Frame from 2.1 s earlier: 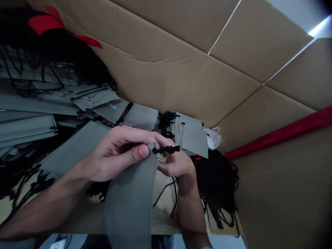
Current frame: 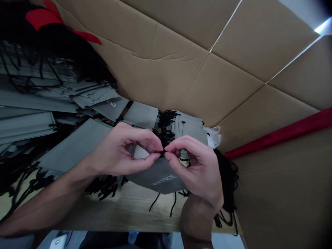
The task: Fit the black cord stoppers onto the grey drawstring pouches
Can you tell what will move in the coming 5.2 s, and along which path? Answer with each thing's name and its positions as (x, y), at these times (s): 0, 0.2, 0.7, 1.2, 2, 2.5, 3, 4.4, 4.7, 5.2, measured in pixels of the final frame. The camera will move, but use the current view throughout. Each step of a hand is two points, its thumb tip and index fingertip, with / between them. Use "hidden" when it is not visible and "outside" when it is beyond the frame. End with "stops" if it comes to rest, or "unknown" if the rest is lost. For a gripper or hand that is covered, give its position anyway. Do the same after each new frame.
grey INTEX drawstring pouch: (157, 176) (156, 177) (159, 164) (144, 188) (146, 176) (149, 182) (143, 191) (150, 161) (152, 168) (142, 185)
left hand: (160, 154)/(160, 154) (159, 155)/(159, 157) (159, 152)/(163, 154) (155, 158)/(157, 159) (156, 155)/(158, 158) (156, 153)/(160, 155) (155, 157)/(155, 160) (163, 157)/(165, 146) (160, 148)/(161, 156) (153, 162)/(149, 181)
right hand: (168, 153)/(165, 154) (168, 155)/(165, 157) (171, 152)/(166, 154) (166, 158)/(163, 159) (168, 153)/(162, 159) (168, 151)/(163, 153) (166, 157)/(161, 163) (172, 147)/(167, 154) (164, 157)/(169, 142) (163, 169)/(166, 168)

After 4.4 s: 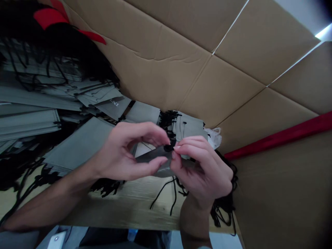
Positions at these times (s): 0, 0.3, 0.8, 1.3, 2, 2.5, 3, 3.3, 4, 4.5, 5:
grey INTEX drawstring pouch: (155, 159) (156, 166) (147, 182) (160, 162) (154, 174) (146, 187) (153, 175) (153, 173) (148, 177) (152, 172) (145, 179)
left hand: (166, 156)/(169, 145) (164, 147)/(164, 155) (157, 161)/(153, 178) (163, 156)/(166, 159) (161, 153)/(164, 154) (158, 157)/(159, 156) (166, 156)/(169, 149) (162, 149)/(163, 159) (160, 155)/(157, 166) (163, 156)/(162, 162) (162, 158)/(157, 166)
right hand: (176, 146)/(172, 153) (168, 156)/(174, 142) (166, 168)/(169, 166) (174, 152)/(177, 151) (172, 150)/(165, 153) (169, 154)/(166, 158) (176, 149)/(176, 148) (164, 158)/(168, 147) (168, 158)/(169, 156) (168, 160)/(179, 150) (172, 157)/(178, 159)

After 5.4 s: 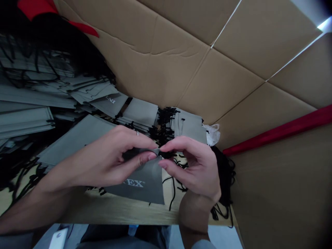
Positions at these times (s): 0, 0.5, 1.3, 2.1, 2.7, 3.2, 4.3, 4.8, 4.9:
grey INTEX drawstring pouch: (140, 180) (128, 201) (137, 180) (136, 179) (132, 201) (138, 179) (141, 183) (135, 181) (135, 181)
left hand: (156, 153)/(155, 165) (150, 168)/(138, 182) (152, 155)/(148, 169) (151, 151)/(144, 165) (155, 169)/(148, 183) (157, 150)/(151, 161) (151, 153)/(146, 168) (155, 145)/(148, 157) (154, 145)/(144, 158)
right hand: (158, 166)/(161, 151) (164, 165)/(169, 160) (170, 150)/(176, 154) (163, 167)/(170, 146) (167, 170)/(172, 159) (175, 147)/(162, 142) (175, 138)/(166, 140) (167, 152)/(161, 142) (169, 148)/(160, 145)

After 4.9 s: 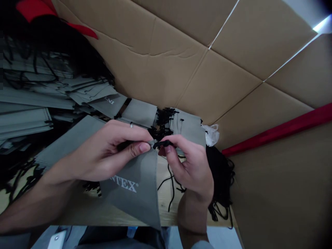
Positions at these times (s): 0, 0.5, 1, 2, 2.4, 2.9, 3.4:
grey INTEX drawstring pouch: (132, 181) (138, 178) (131, 184) (126, 201) (136, 197) (143, 177) (144, 179)
left hand: (152, 145)/(142, 158) (153, 148)/(144, 160) (145, 151)/(136, 163) (157, 156)/(143, 171) (159, 154)/(141, 168) (159, 148)/(145, 162) (154, 152)/(145, 164)
right hand: (167, 148)/(158, 145) (169, 139)/(160, 140) (171, 140)/(160, 139) (163, 153)/(160, 154) (164, 154)/(166, 149) (172, 144)/(166, 142) (168, 144)/(159, 144)

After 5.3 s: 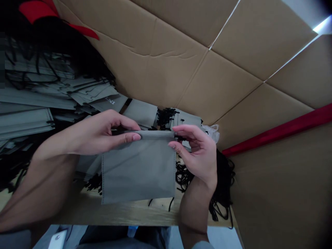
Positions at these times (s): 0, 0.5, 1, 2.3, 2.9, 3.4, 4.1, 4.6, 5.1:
grey INTEX drawstring pouch: (139, 167) (146, 156) (147, 148) (146, 156) (138, 188) (156, 168) (133, 185) (143, 174) (144, 155)
left hand: (141, 139)/(141, 144) (152, 139)/(156, 133) (156, 136)/(159, 136) (159, 138)/(158, 142) (154, 153)/(159, 163) (158, 148)/(160, 142) (157, 143)/(155, 142) (162, 144)/(161, 136) (152, 141)/(151, 142)
right hand: (169, 142)/(173, 129) (173, 138)/(163, 135) (162, 139)/(152, 136) (162, 133)/(163, 139) (169, 142)/(175, 160) (161, 140)/(171, 159) (161, 135)/(165, 156) (165, 132)/(164, 145) (159, 143)/(165, 142)

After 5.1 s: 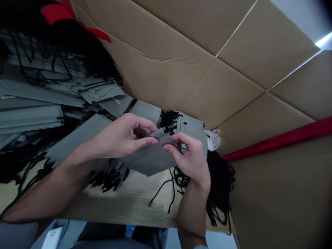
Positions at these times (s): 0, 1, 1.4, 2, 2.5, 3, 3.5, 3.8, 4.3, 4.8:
grey INTEX drawstring pouch: (150, 156) (134, 145) (110, 108) (102, 142) (84, 140) stops
grey INTEX drawstring pouch: (146, 112) (146, 112) (146, 112) (146, 112) (148, 113) (147, 113) (179, 142) (182, 144) (177, 147) (178, 154)
left hand: (158, 143)/(157, 143) (105, 119)/(121, 124) unknown
right hand: (164, 145)/(170, 144) (166, 129)/(167, 116) (134, 140)/(140, 148) (119, 149)/(127, 161) (146, 129)/(149, 124) (163, 119)/(161, 114) (182, 137)/(183, 133) (183, 135)/(180, 135) (177, 137)/(182, 135) (179, 139)/(176, 139)

